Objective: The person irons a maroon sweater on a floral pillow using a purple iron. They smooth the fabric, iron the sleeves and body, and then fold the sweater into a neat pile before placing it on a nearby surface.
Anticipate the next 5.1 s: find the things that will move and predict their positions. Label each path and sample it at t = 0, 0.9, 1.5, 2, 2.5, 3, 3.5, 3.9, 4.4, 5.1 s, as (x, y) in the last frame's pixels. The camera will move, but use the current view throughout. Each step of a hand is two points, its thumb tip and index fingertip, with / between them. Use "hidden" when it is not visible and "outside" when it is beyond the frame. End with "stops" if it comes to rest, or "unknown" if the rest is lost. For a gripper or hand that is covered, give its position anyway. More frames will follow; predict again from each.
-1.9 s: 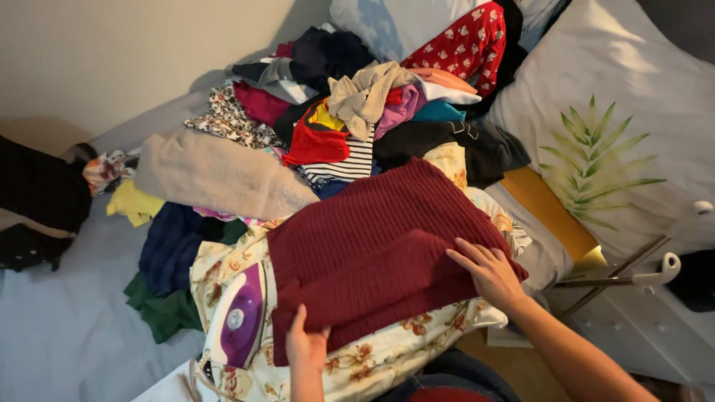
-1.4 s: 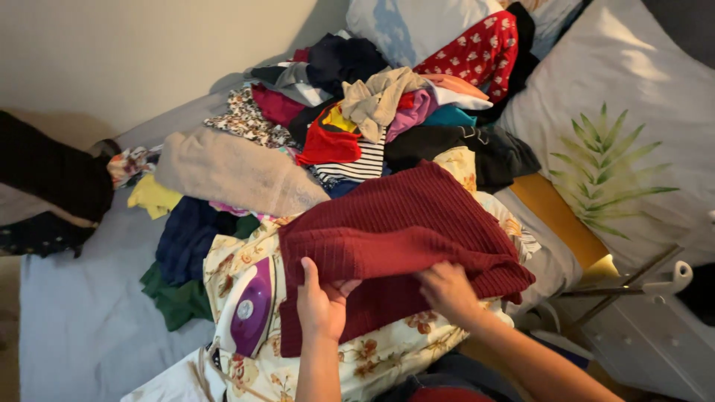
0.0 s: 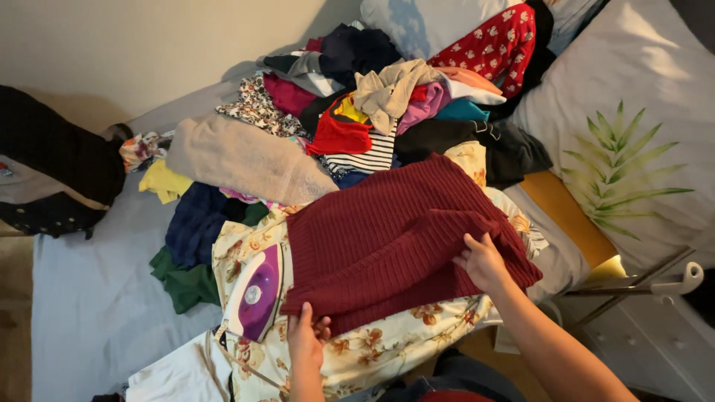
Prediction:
purple and white iron: (256, 294) (256, 294) (253, 278) (340, 282) (380, 264) (405, 257) (392, 272) (389, 272) (410, 260) (269, 333)
left hand: (307, 306)/(308, 305) (279, 302)/(259, 299) (246, 291)/(232, 281) (358, 284)/(336, 268) (391, 270)/(376, 254) (423, 252)/(408, 238) (402, 261)/(381, 256) (401, 261)/(378, 257) (431, 254)/(410, 240) (267, 319)/(249, 328)
right hand: (468, 236)/(470, 228) (473, 251)/(477, 240) (454, 241)/(461, 224) (428, 266)/(427, 234) (466, 270)/(474, 235) (478, 277)/(473, 238) (509, 239)/(499, 212) (510, 233)/(511, 220) (462, 259)/(452, 237) (446, 265)/(442, 236)

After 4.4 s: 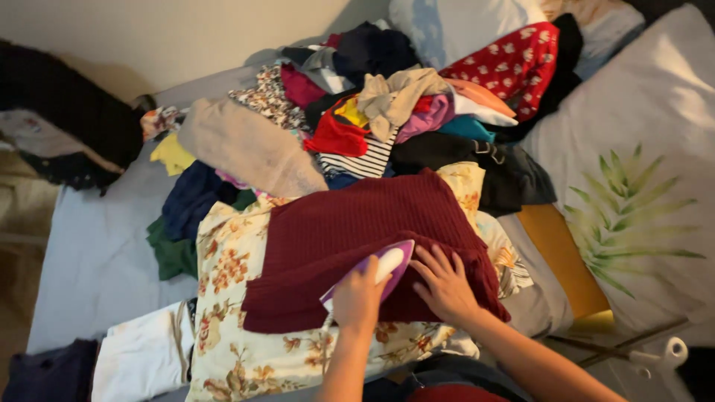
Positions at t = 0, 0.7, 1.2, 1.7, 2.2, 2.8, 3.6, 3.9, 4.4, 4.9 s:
maroon ribbed sweater: (378, 251) (378, 251) (378, 251) (368, 252) (377, 262) (383, 270) stops
purple and white iron: (373, 275) (237, 314) (242, 269) (237, 286) stops
left hand: (389, 274)/(371, 256) (230, 301)/(213, 306) (241, 255)/(223, 249) (294, 219)/(288, 207) (308, 227)/(299, 214) (299, 230)/(294, 221) (280, 292)/(290, 272) (277, 299)/(290, 282) (336, 287)/(337, 262) (339, 282)/(341, 275)
right hand: (423, 285)/(416, 261) (411, 286)/(413, 257) (412, 265)/(415, 252) (455, 220)/(464, 217) (455, 212)/(469, 213) (446, 206)/(456, 202) (470, 273)/(473, 262) (464, 289)/(469, 271) (464, 208)/(469, 229) (447, 216)/(450, 215)

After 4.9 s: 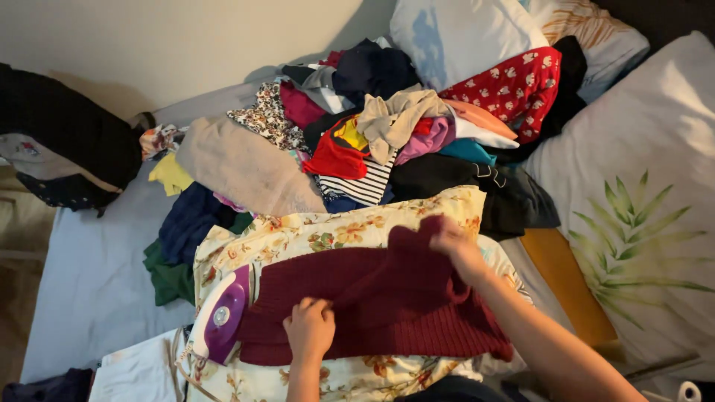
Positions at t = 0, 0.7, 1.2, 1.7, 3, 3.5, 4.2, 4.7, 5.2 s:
maroon ribbed sweater: (374, 301) (366, 327) (368, 320) (377, 328) (360, 326) (357, 310) (346, 295) (349, 291) (353, 293)
left hand: (325, 312)/(328, 304) (409, 324)/(408, 322) (382, 332)/(366, 287) (361, 328)/(366, 311) (288, 323)/(266, 295) (283, 316)/(286, 303) (244, 295)/(242, 273) (267, 327)/(280, 280) (266, 304)/(281, 277)
right hand: (435, 242)/(438, 241) (438, 301)/(416, 303) (474, 248)/(450, 240) outside/(433, 401) (408, 347)/(384, 318) (403, 338)/(382, 323) (384, 340)/(359, 300) (411, 296)/(384, 273) (422, 314)/(396, 290)

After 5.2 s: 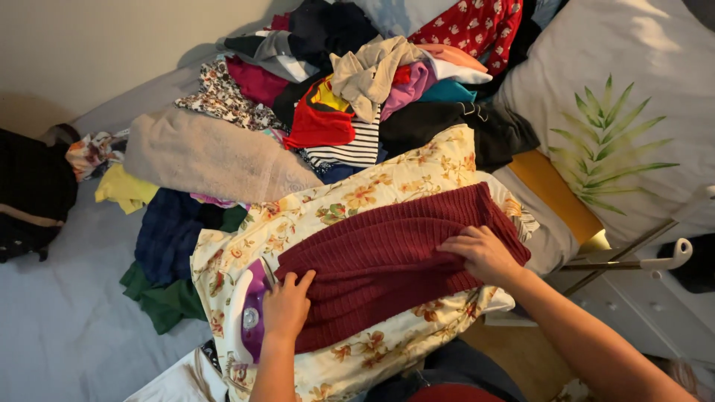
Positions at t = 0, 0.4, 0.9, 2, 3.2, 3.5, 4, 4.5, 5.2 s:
maroon ribbed sweater: (397, 262) (390, 264) (396, 259) (415, 261) (418, 253) (412, 260) (411, 266) (397, 271) (409, 267)
left hand: (304, 302)/(311, 270) (266, 260)/(281, 244) (282, 293)/(286, 276) (436, 218)/(429, 212) (374, 279)/(399, 245) (364, 279)/(372, 252) (321, 297)/(313, 287) (308, 276)/(304, 279) (321, 271)/(306, 265)
right hand: (468, 262)/(439, 247) (468, 227)/(436, 210) (472, 255)/(443, 258) (506, 255)/(488, 242) (503, 231)/(498, 233) (497, 248)/(484, 244) (463, 222)/(458, 225) (451, 214)/(447, 213) (486, 197)/(492, 199)

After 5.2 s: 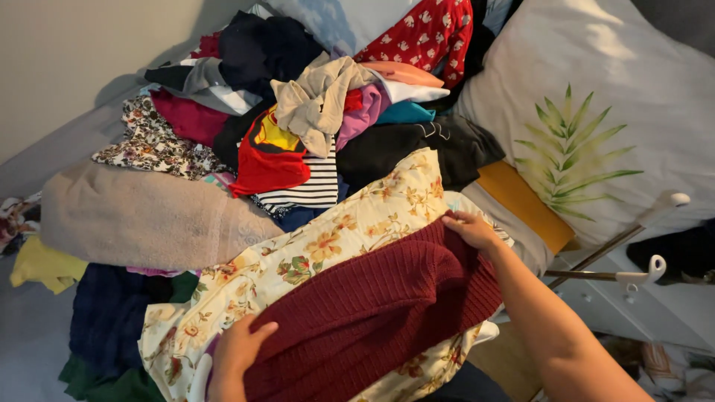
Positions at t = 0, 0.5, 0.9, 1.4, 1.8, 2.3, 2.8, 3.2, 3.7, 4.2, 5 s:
maroon ribbed sweater: (371, 313) (362, 307) (353, 320) (358, 317) (357, 312) (356, 314) (372, 316) stops
purple and white iron: (208, 374) (208, 374) (208, 374) (208, 374) (208, 374) (208, 374) (208, 374) (208, 374) (207, 368) (315, 345) (308, 357)
left hand: (275, 324)/(259, 317) (300, 327)/(273, 306) (324, 340)/(301, 308) (330, 350)/(304, 307) (414, 331)/(408, 293) (419, 332)/(429, 302) (402, 343)/(412, 314) (258, 349)/(218, 338) (208, 357)/(160, 359) (316, 332)/(315, 308) (316, 357)/(301, 327)
right hand: (444, 218)/(451, 216) (400, 281)/(406, 259) (395, 301)/(387, 290) (415, 332)/(388, 304) (451, 272)/(463, 265) (463, 277)/(461, 262) (427, 309)/(431, 295) (408, 312)/(404, 283) (398, 317)/(398, 282) (396, 327)/(394, 291) (388, 334)/(379, 295)

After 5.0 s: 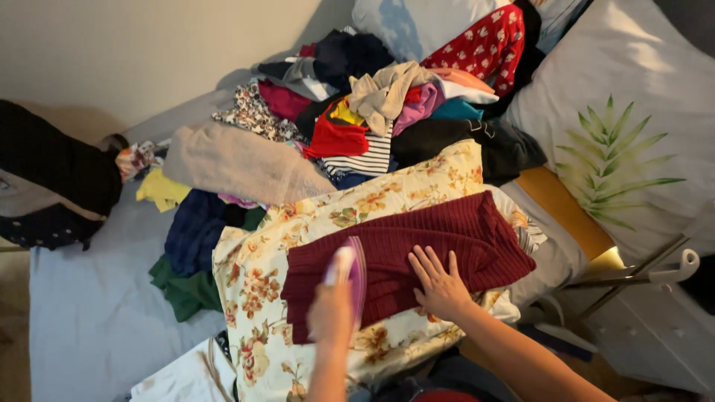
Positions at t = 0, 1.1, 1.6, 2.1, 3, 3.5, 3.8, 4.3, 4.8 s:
maroon ribbed sweater: (404, 265) (402, 271) (397, 277) (342, 273) (426, 250) (424, 242) (420, 253) (419, 270) (409, 268)
purple and white iron: (346, 285) (257, 316) stops
left hand: (353, 286)/(346, 257) (303, 266)/(287, 281) (304, 280)/(286, 284) unknown
right hand: (417, 292)/(414, 254) (411, 287)/(408, 253) (394, 275)/(401, 246) (362, 269)/(356, 251) (466, 231)/(468, 211) (466, 233)/(480, 201) (462, 231)/(475, 208) (410, 221)/(415, 209) (426, 210)/(434, 198)

